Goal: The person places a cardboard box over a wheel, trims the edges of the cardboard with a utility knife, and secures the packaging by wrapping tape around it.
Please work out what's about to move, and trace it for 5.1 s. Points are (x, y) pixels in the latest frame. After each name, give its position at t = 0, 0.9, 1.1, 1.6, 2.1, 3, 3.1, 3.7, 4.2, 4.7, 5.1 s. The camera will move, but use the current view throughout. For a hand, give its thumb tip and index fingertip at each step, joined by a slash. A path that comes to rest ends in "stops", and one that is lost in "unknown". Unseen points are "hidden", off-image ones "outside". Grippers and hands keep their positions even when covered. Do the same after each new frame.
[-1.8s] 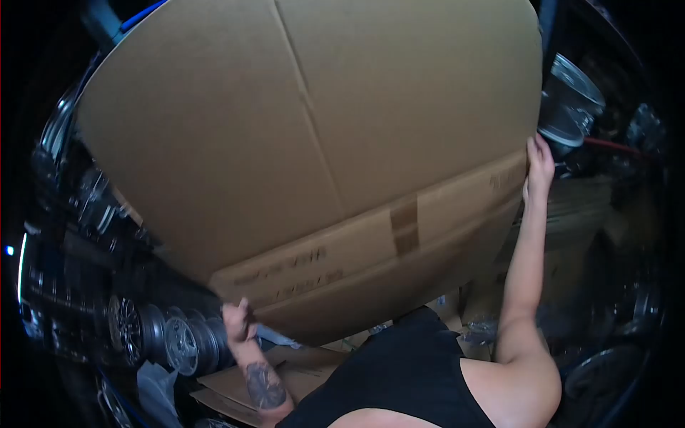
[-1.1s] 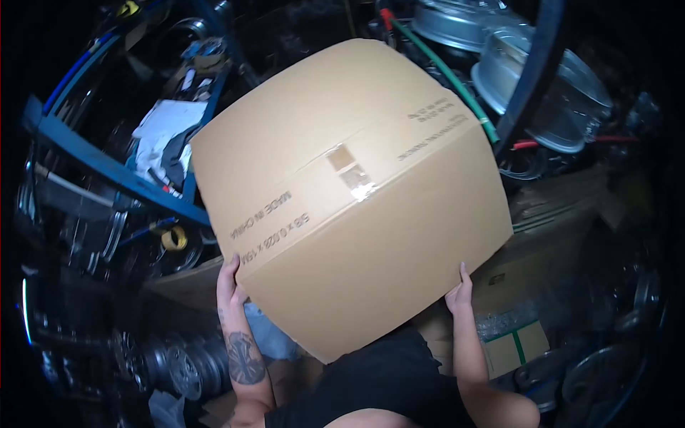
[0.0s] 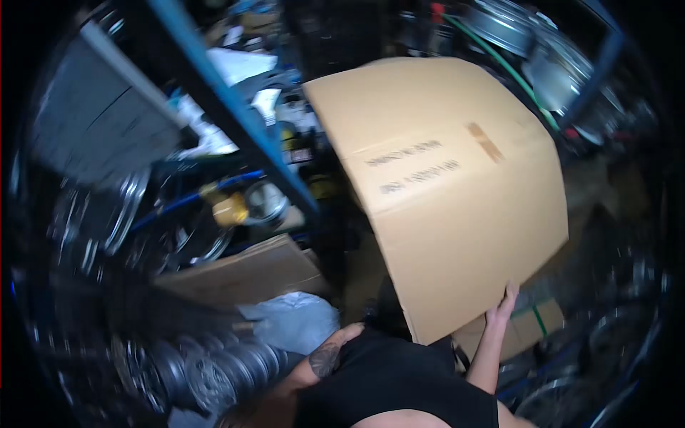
large printed cardboard sheet: (449, 177) (473, 198) (475, 199) (476, 194) (452, 180) (594, 163) (603, 158) (526, 136) (478, 184) (461, 162) (436, 158)
left hand: (364, 327)/(364, 326) (370, 189)/(373, 183) (371, 212)/(375, 203) (384, 232)/(388, 223) (352, 188)/(361, 183) (549, 20)/(554, 1) outside (571, 90)/(573, 75) (409, 92)/(404, 85) (375, 74)/(358, 64) (382, 92)/(373, 79)
right hand: (510, 279)/(512, 269) (537, 290)/(547, 280) (546, 290)/(556, 281) (547, 282)/(548, 272) (521, 275)/(518, 267) (482, 279)/(479, 271) (447, 287)/(445, 278) (501, 302)/(498, 288) (447, 333)/(455, 320) (442, 303)/(440, 296) (526, 352)/(528, 351)

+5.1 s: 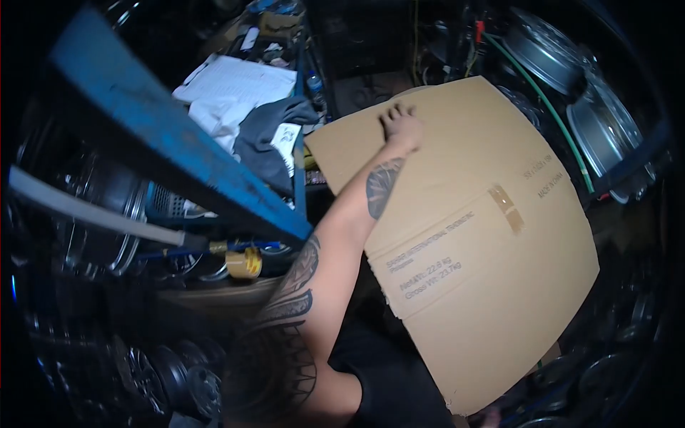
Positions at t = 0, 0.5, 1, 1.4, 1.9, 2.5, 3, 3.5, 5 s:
large printed cardboard sheet: (471, 225) (460, 234) (491, 237) (478, 227) (499, 239) (504, 243) (494, 233) (489, 232) (486, 223)
red and black utility knife: hidden hidden hidden (570, 296) (531, 365) (537, 363) (536, 359) (526, 369) (538, 327)
left hand: (418, 129)/(409, 111) (410, 288)/(413, 263) (433, 278)/(423, 237) (401, 134)/(390, 117) (422, 100)/(409, 90) (419, 109)/(403, 102) (431, 98)/(407, 90) (436, 100)/(415, 89) (526, 245)/(540, 228)
right hand: (515, 412)/(518, 410) (322, 190)/(311, 187) (233, 161)/(246, 154) (566, 295)/(563, 287) (524, 364)/(522, 364) (535, 359)/(530, 367) (529, 358)/(527, 367) (523, 365)/(522, 372) (533, 326)/(535, 330)

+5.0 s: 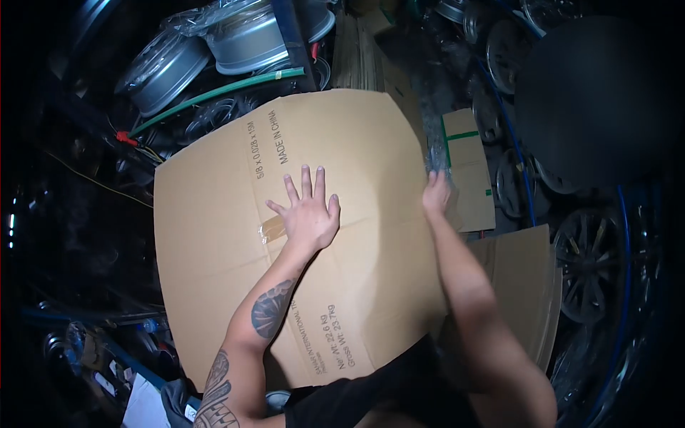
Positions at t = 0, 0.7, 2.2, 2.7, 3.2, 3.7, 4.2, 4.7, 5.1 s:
large printed cardboard sheet: (300, 230) (293, 236) hidden (324, 242) (319, 237) (317, 222) (323, 212) (329, 206) (328, 209)
red and black utility knife: (436, 166) (423, 162) (362, 145) (409, 189) (441, 222) (468, 204) (449, 154) (431, 116) (539, 53)
left hand: (331, 200)/(316, 171) (338, 188)/(324, 158) unknown
right hand: (433, 173)/(438, 169) (430, 151)/(416, 157) (366, 147)/(366, 142) (443, 374)/(444, 352) (443, 232)/(446, 227) (464, 211)/(470, 215) (447, 169)/(446, 161) (430, 115)/(429, 107) (536, 44)/(534, 49)

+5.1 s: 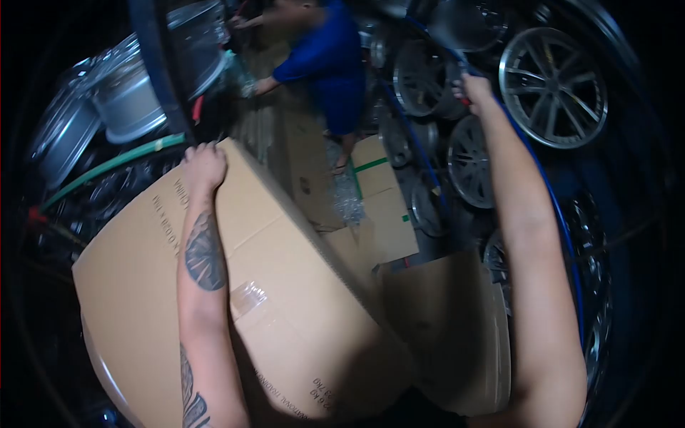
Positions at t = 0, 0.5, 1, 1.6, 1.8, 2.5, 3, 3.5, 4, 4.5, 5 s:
large printed cardboard sheet: (241, 294) (235, 303) (235, 305) (235, 308) (233, 305) (239, 309) (227, 308) (243, 322) (233, 347) (224, 355) (178, 332)
red and black utility knife: (463, 80) (464, 83) (283, 140) (231, 135) (236, 140) (349, 286) (375, 295) (398, 303) (326, 253) (329, 276) (284, 320)
left hand: (218, 150)/(213, 145) (217, 149)/(212, 147) (218, 146)/(213, 148) (218, 148)/(213, 147) (217, 152)/(215, 149) (237, 151)/(207, 144) (240, 157)/(224, 144) (254, 254)/(237, 225) (284, 327)/(251, 307) outside outside
right hand: (460, 72)/(457, 77) (459, 73)/(455, 78) (289, 148)/(287, 138) (235, 138)/(238, 131) (240, 143)/(242, 136) (365, 288)/(353, 276) (473, 371)/(476, 372) (403, 295)/(391, 316) (320, 276)/(320, 263) (317, 289)/(301, 266) (286, 336)/(264, 321)

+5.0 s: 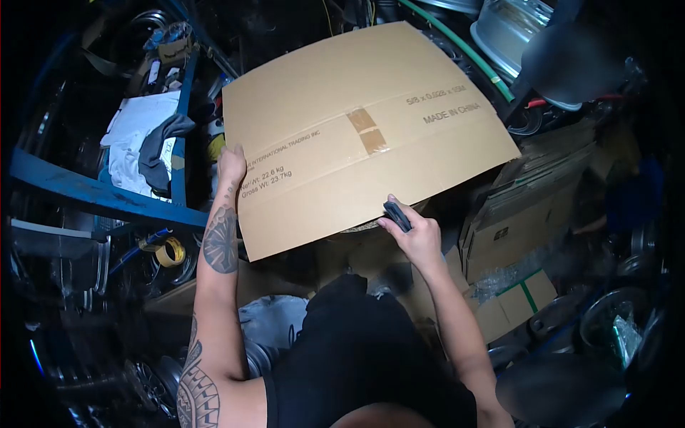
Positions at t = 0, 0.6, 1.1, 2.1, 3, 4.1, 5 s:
large printed cardboard sheet: (359, 128) (362, 121) (356, 128) (372, 125) (379, 138) (370, 144) (371, 150)
red and black utility knife: (398, 217) (460, 85) (453, 109) (431, 39) (452, 77) (465, 88) hidden
left hand: (238, 146)/(228, 153) (247, 134)/(237, 137) (242, 138)/(231, 142) (405, 36)/(391, 38) (404, 34)/(393, 38) (424, 53)/(413, 42) (421, 47)/(407, 38)
right hand: (384, 221)/(394, 200) (461, 87)/(458, 76) (451, 111)/(443, 119) (433, 41)/(433, 34) (456, 79)/(451, 77) (471, 103)/(470, 88) (507, 298)/(504, 283)

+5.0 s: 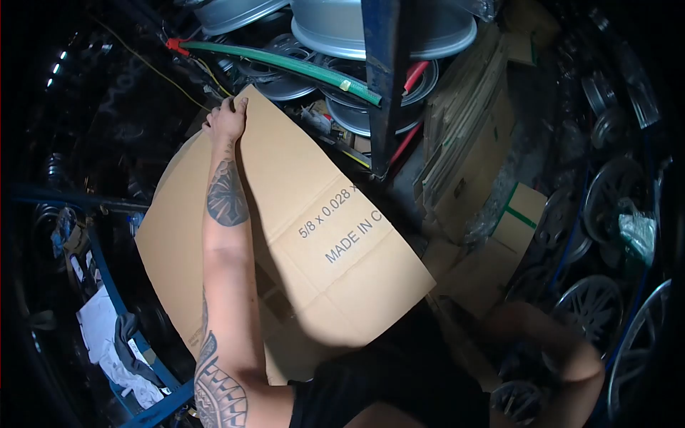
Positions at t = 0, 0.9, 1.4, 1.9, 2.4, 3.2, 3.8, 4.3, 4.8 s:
large printed cardboard sheet: (273, 241) (228, 257) (228, 257) (238, 236) (237, 228) (231, 232) (228, 229) (243, 234) (230, 228)
red and black utility knife: hidden (304, 135) (298, 134) (288, 142) (220, 102) (203, 97) (208, 110) (266, 111) (249, 99)
left hand: (248, 98)/(232, 95) (172, 319)/(168, 321) (168, 304)/(163, 309) (177, 169)/(168, 159) (179, 157)/(174, 155) (213, 130)/(183, 125) (209, 134)/(176, 127) (209, 118)/(205, 123) (209, 118)/(202, 114)
right hand: (486, 309)/(476, 295) (296, 152)/(312, 138) (291, 145)/(309, 134) (292, 151)/(303, 133) (220, 109)/(228, 100) (211, 93)/(207, 92) (215, 104)/(215, 103) (267, 117)/(285, 110) (231, 90)/(245, 88)

